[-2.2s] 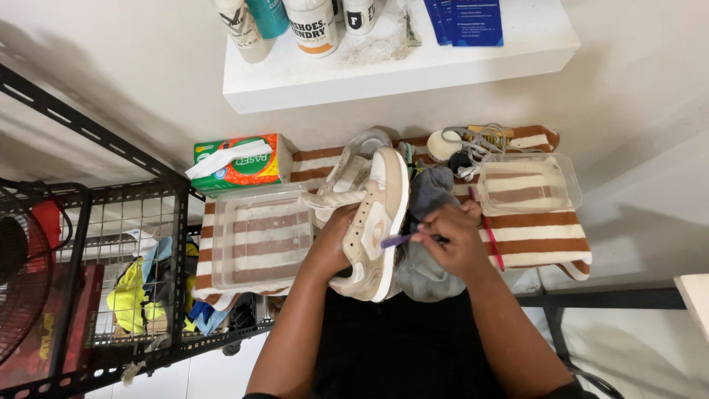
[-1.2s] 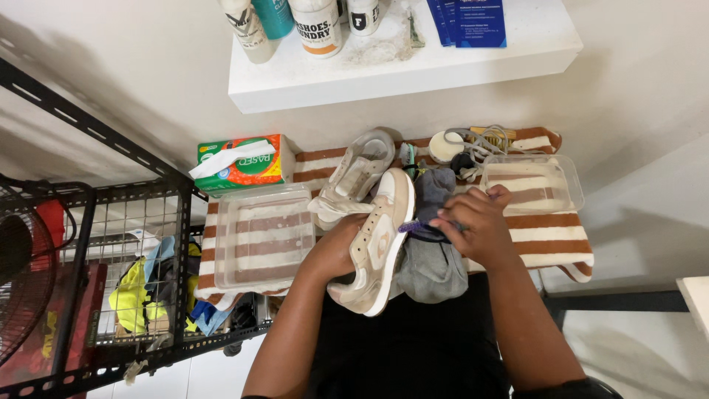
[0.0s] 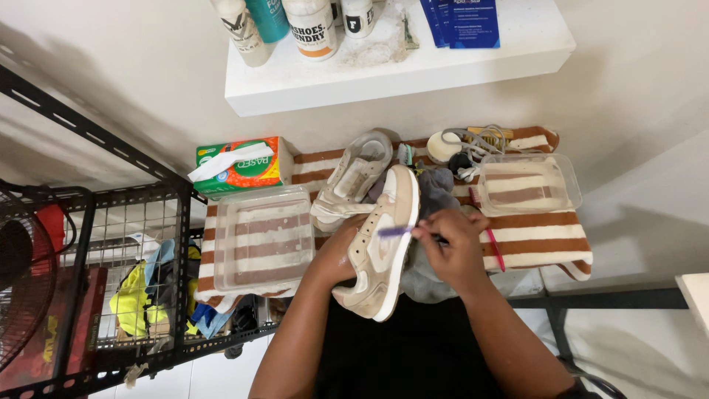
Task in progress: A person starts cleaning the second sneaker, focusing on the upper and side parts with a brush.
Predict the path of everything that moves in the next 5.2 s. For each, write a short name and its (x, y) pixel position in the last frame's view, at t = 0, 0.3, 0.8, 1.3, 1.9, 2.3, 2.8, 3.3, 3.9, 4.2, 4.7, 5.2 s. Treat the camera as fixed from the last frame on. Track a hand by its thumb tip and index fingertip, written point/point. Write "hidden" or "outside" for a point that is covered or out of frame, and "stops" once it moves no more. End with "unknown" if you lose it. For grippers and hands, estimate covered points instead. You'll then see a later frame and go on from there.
beige and white sneaker: (383, 243) (383, 245) (380, 245) (379, 240) (372, 235) (380, 213) (384, 212) (373, 252) (381, 271) (389, 276) stops
purple toothbrush: (408, 231) (407, 235) (402, 253) (397, 264) (400, 236) (305, 242) (273, 247) (396, 228) (385, 271) (397, 246) (405, 235) (405, 239)
left hand: (397, 264)/(396, 238) (393, 268)/(393, 240) (394, 264)/(395, 237) (388, 258)/(391, 230) (385, 253)/(385, 230) (383, 249)/(383, 239) (384, 236)/(380, 240) (379, 273)/(389, 235) (383, 298)/(398, 259) (388, 298)/(405, 257) (391, 300)/(407, 261) (395, 301)/(409, 260)
right hand: (415, 236)/(423, 237) (414, 240)/(425, 246) (406, 252)/(432, 259) (399, 266)/(417, 269) (410, 238)/(413, 237) (337, 253)/(321, 245) (293, 252)/(289, 252) (400, 232)/(414, 225) (385, 277)/(411, 264) (399, 252)/(414, 246) (410, 239)/(432, 231) (411, 246)/(432, 234)

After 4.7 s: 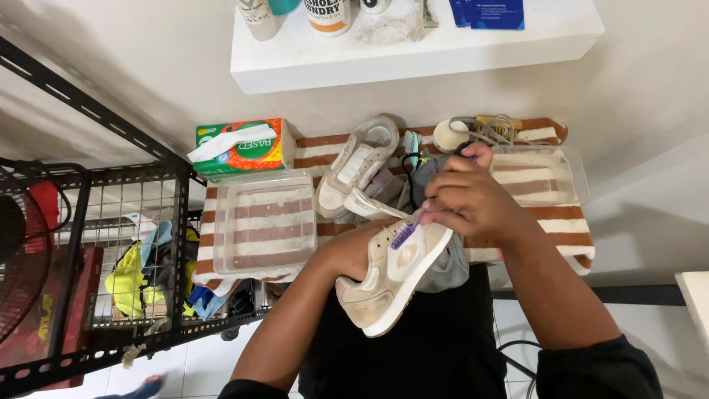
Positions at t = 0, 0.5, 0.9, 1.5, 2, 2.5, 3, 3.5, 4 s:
purple toothbrush: (415, 223) (415, 227) (405, 255) (418, 230) (422, 229) (414, 249) (411, 254) stops
right hand: (421, 227)/(443, 221) (421, 235)/(443, 223) (408, 262)/(430, 251) (426, 237)/(448, 227) (430, 235)/(458, 231) (416, 256)/(438, 246) (418, 261)/(440, 251) (412, 264)/(437, 254) (416, 260)/(443, 252)

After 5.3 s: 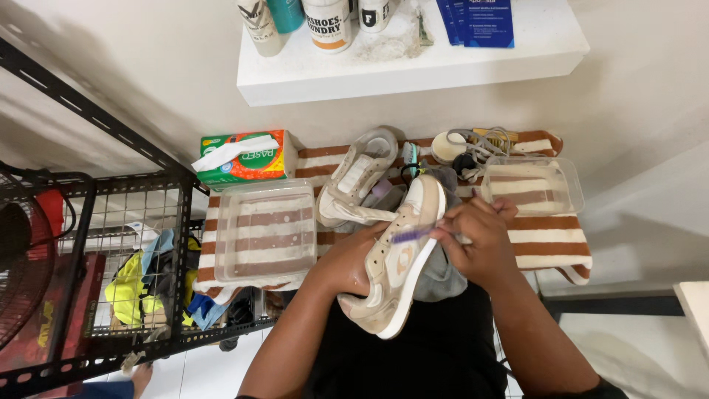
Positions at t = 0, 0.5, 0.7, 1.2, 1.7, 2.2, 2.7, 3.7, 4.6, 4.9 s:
beige and white sneaker: (399, 257) (399, 265) (399, 266) (399, 262) (387, 230) (391, 241) (393, 255) (387, 211) (385, 245) (381, 238)
purple toothbrush: (423, 232) (423, 240) (412, 250) (417, 229) (421, 231) (423, 240) (419, 245) (287, 239) (408, 223) (403, 222)
left hand: (392, 297)/(407, 253) (399, 300)/(413, 261) (404, 297)/(418, 259) (395, 297)/(410, 252) (391, 274)/(395, 220) (393, 282)/(404, 231) (392, 295)/(407, 249) (382, 261)/(382, 248) (367, 280)/(367, 266) (366, 277)/(366, 263)
right hand: (429, 238)/(445, 242) (426, 244)/(453, 243) (414, 256)/(440, 253) (424, 233)/(449, 229) (430, 236)/(444, 235) (432, 235)/(453, 246) (423, 247)/(449, 247) (301, 251)/(302, 250) (417, 241)/(420, 239) (413, 242)/(417, 243)

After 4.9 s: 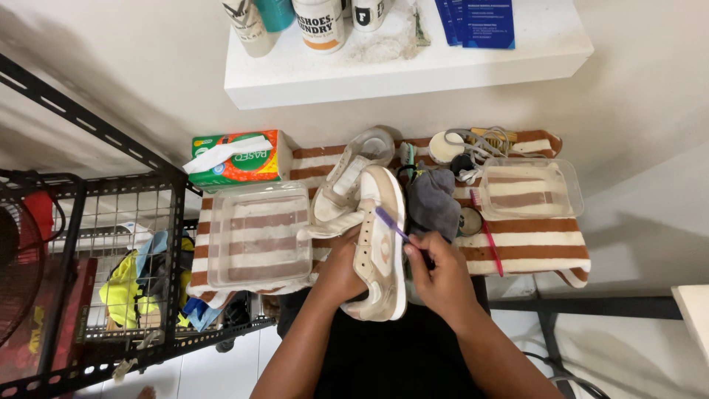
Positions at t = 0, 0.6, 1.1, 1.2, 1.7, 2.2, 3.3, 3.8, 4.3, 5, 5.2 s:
purple toothbrush: (400, 232) (395, 231) (407, 228) (394, 252) (395, 245) (397, 248) (399, 264) (392, 276) (386, 277) (396, 262) (402, 246)
left hand: (363, 283)/(363, 269) (358, 287)/(358, 270) (356, 286)/(355, 267) (379, 274)/(377, 253) (389, 281)/(386, 255) (390, 282)/(389, 253) (395, 280)/(396, 244) (391, 282)/(395, 244) (388, 282)/(391, 248) (384, 287)/(386, 260) (392, 280)/(393, 247)
right hand: (410, 252)/(414, 253) (407, 249)/(407, 248) (417, 239)/(425, 242) (401, 262)/(412, 265) (406, 259)/(418, 261) (410, 263)/(421, 264) (411, 273)/(427, 272) (401, 281)/(415, 279) (396, 284)/(408, 282) (408, 270)/(424, 270) (413, 252)/(431, 254)

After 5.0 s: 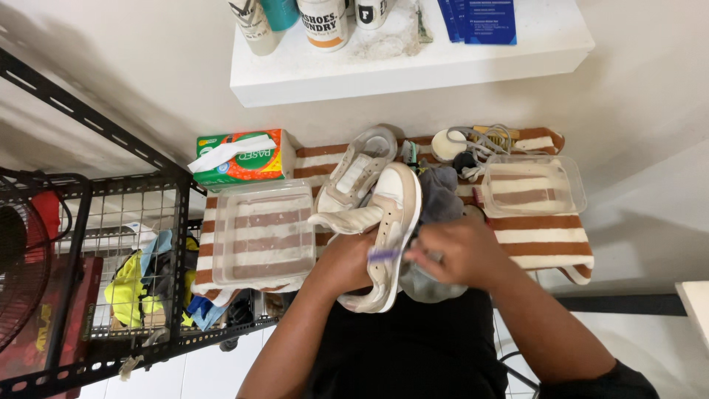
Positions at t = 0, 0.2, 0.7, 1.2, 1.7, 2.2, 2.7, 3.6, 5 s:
beige and white sneaker: (385, 236) (383, 234) (373, 227) (376, 233) (393, 199) (386, 221) (392, 195) (374, 227) (375, 223)
purple toothbrush: (399, 254) (405, 237) (404, 249) (439, 208) (337, 231) (273, 248) (315, 244) (386, 223) (392, 220)
left hand: (387, 279)/(389, 252) (395, 273)/(395, 240) (381, 267)/(380, 233) (381, 267)/(384, 239) (394, 245)/(392, 235) (378, 303)/(384, 254) (394, 265)/(382, 257) (373, 245)/(378, 240) (378, 248)/(374, 234)
right hand: (411, 261)/(427, 261) (416, 244)/(434, 245) (416, 255)/(435, 258) (450, 216)/(460, 216) (364, 238)/(357, 232) (287, 244)/(293, 252) (356, 257)/(336, 247) (397, 228)/(406, 232) (399, 225)/(409, 228)

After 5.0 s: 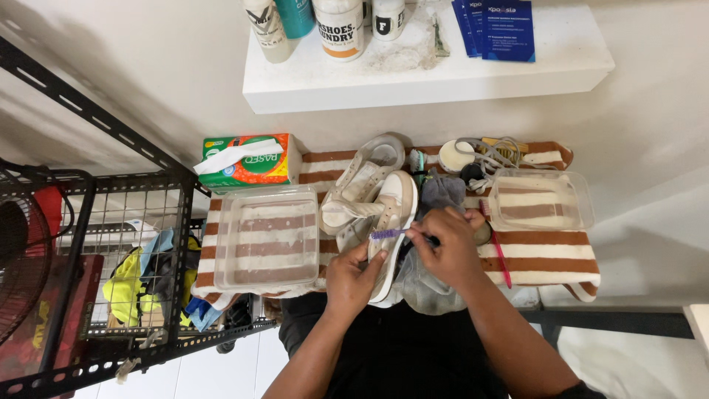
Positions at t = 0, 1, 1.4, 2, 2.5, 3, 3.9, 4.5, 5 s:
beige and white sneaker: (383, 234) (390, 235) (388, 235) (390, 233) (392, 233) stops
purple toothbrush: (401, 232) (398, 249) (388, 255) (401, 238) (397, 243) (399, 250) (404, 247) (412, 236) (404, 246)
left hand: (386, 259)/(382, 245) (391, 264)/(382, 243) (387, 264)/(383, 237) (384, 262)/(381, 247) (387, 263)/(385, 243) (398, 263)/(394, 249) (395, 263)/(393, 258) (397, 261)/(393, 255) (398, 261)/(395, 249)
right hand: (408, 237)/(418, 241) (407, 251)/(423, 256) (397, 259)/(408, 264) (410, 244)/(421, 245) (405, 245)/(416, 251) (405, 242)/(422, 254) (408, 239)/(426, 253) (417, 228)/(433, 238) (407, 237)/(426, 246)

